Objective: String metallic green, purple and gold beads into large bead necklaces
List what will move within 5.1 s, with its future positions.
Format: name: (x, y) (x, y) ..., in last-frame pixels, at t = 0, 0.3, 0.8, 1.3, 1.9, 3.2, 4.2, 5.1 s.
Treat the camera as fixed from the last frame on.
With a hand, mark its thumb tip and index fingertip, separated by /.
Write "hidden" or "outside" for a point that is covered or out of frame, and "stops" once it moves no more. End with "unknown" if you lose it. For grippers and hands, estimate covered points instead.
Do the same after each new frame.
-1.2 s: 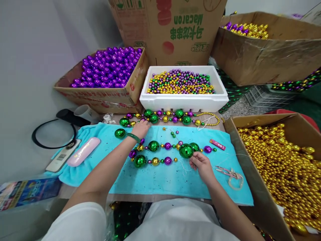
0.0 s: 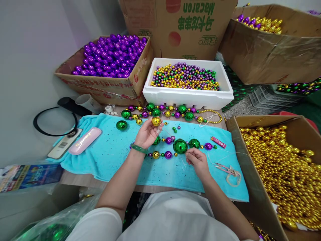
green, purple and gold bead strand: (166, 148) (166, 148) (166, 148) (166, 148) (166, 148) (162, 148) (157, 149) (157, 149)
long threading needle: (175, 140) (175, 140) (176, 140) (177, 142) (180, 137) (228, 126) (191, 138) (183, 140)
large green bead: (180, 147) (181, 146) (181, 146) (183, 148) (183, 157) hidden (158, 161) (158, 161)
medium gold bead: (156, 121) (157, 121) (163, 125) (166, 129) (181, 145) (182, 159) (175, 155) (175, 155)
small purple bead: (173, 139) (173, 139) (174, 138) (176, 141) hidden (175, 160) (169, 155) (169, 155)
small green bead: (174, 129) (174, 129) (174, 129) (174, 129) (174, 129) (174, 129) hidden (168, 123)
left hand: (152, 118)/(157, 118) (153, 118)/(158, 119) (160, 123)/(163, 120) (164, 129)/(165, 124) (182, 132)/(184, 133) (180, 165)/(177, 163) (177, 135)/(178, 133) (166, 120)/(171, 121)
right hand: (186, 153)/(187, 156) (186, 154)/(187, 156) (187, 154)/(188, 156) (187, 154)/(189, 156) (189, 152)/(187, 146) (226, 141)/(224, 139) (201, 151)/(197, 151) (195, 153)/(193, 154)

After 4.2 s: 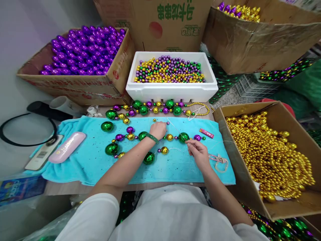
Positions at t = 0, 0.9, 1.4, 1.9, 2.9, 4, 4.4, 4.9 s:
long threading needle: (178, 133) (171, 135) (172, 134) (172, 134) (165, 139) (169, 136) stops
medium purple bead: (130, 130) (130, 130) (130, 128) (130, 127) (145, 121) (156, 122) (153, 124) (159, 128)
small green bead: hidden (154, 120) (179, 140) (179, 142) (174, 146) stops
left hand: (167, 130)/(167, 128) (152, 117)/(157, 117) (144, 119)/(148, 118) (135, 129)/(133, 128) (142, 118)/(148, 119) (158, 128)/(157, 124) (156, 126)/(155, 119) (163, 133)/(162, 124)
right hand: (188, 144)/(185, 144) (183, 147)/(182, 147) (181, 145)/(180, 146) (182, 146)/(182, 146) (177, 149)/(177, 149) stops

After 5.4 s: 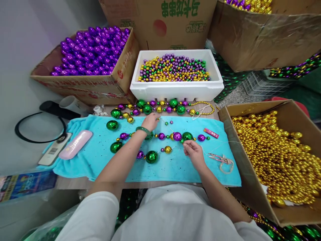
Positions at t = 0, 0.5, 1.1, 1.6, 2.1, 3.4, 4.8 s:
long threading needle: (175, 134) (173, 131) (171, 132) (170, 132) (169, 134) (161, 137) (169, 139)
large green bead: (112, 125) (112, 125) (112, 125) (112, 125) (112, 125) (145, 125) (156, 130)
medium purple bead: (177, 137) (178, 137) (173, 139) (172, 138) (168, 138) (157, 150) (169, 149)
small gold bead: (158, 119) (160, 116) (158, 117) (158, 117) (166, 131) (162, 139) (168, 138)
small green bead: (182, 141) (183, 142) (180, 142) (180, 142) (176, 141) (175, 148) (180, 147)
left hand: (158, 121)/(161, 119) (158, 115)/(162, 114) (156, 117)/(159, 115) (157, 117)/(157, 117) (165, 132)/(164, 129) (143, 119)/(142, 121) (167, 132)/(145, 117)
right hand: (183, 144)/(184, 145) (185, 144)/(185, 146) (182, 145)/(183, 146) (182, 145)/(182, 147) (176, 144)/(178, 145) (177, 151)/(178, 152) (181, 151)/(182, 152)

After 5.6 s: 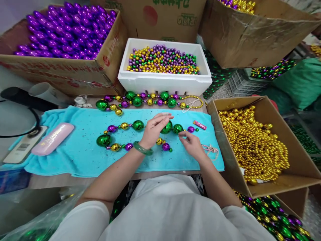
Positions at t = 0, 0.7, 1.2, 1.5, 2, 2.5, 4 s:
long threading needle: (173, 130) (173, 125) (169, 120) (188, 114) (213, 106) (219, 114) (171, 124)
large green bead: (166, 127) (167, 141) (159, 148) (173, 139) (168, 135) stops
small purple bead: (162, 115) (162, 115) (162, 115) (162, 115) (162, 115) (162, 115) (158, 107)
left hand: (169, 119)/(174, 117) (182, 112)/(187, 112) (174, 104)/(178, 99) (176, 152)/(178, 126) (150, 144)/(150, 143) (119, 142)/(125, 138) (156, 104)/(158, 105)
right hand: (179, 139)/(177, 136) (171, 135)/(170, 133) (167, 135)/(168, 136) (180, 127)/(182, 128) (205, 128)/(206, 131) (208, 133)/(211, 135) (182, 137)/(181, 138)

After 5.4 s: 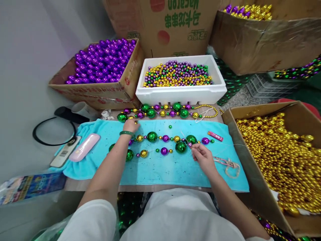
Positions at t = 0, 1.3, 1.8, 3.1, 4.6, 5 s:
long threading needle: (181, 135) (175, 138) (175, 139) (182, 141) (184, 136) (188, 141)
medium gold bead: (135, 123) (158, 125) (158, 125) (176, 133) (190, 142) (191, 144)
small green bead: (170, 127) (170, 127) (170, 127) hidden (172, 121) (187, 138)
left hand: (142, 120)/(139, 121) (156, 121)/(160, 118) (157, 122)/(160, 117) (173, 135)/(175, 122) (171, 120)/(170, 118) (185, 131)/(182, 132)

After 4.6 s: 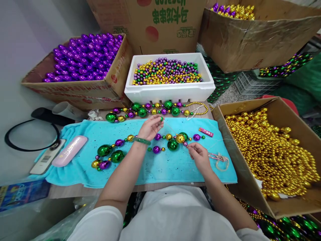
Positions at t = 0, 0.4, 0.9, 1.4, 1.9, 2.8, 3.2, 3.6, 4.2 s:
green, purple and gold bead strand: (144, 145) (144, 145) (144, 145) (140, 149) (144, 150) (143, 153) (136, 151) (132, 147) (136, 139)
long threading needle: (175, 133) (178, 138) (187, 143) (212, 159) (234, 169) (250, 128) (271, 123) (271, 124) (235, 133)
large green bead: (117, 157) (117, 157) (117, 157) (117, 157) (123, 167) outside stops
large green bead: (173, 145) (173, 145) (173, 145) (173, 145) (173, 145) (151, 152) (141, 156) (123, 161) hidden
medium gold bead: (180, 139) (181, 140) (196, 185) (176, 182) (173, 183) hidden hidden hidden hidden
small purple bead: (185, 144) (184, 145) (180, 155) (174, 167) (167, 184) hidden hidden hidden hidden
small green bead: (161, 118) (176, 134) (179, 155) (182, 179) (181, 181) hidden hidden hidden hidden
left hand: (161, 118)/(160, 116) (174, 128)/(172, 129) (191, 137)/(189, 139) (186, 170)/(185, 152) (127, 168)/(126, 154) (199, 171)/(197, 163) (173, 169)/(168, 167) (157, 164)/(154, 161) (138, 147)/(139, 147)
right hand: (188, 147)/(188, 149) (186, 149)/(186, 148) (189, 156)/(187, 152) (212, 171)/(210, 167) (271, 159)/(272, 168) (255, 171)/(249, 169) (258, 146)/(256, 147) (248, 145)/(246, 144) (234, 153)/(233, 152)

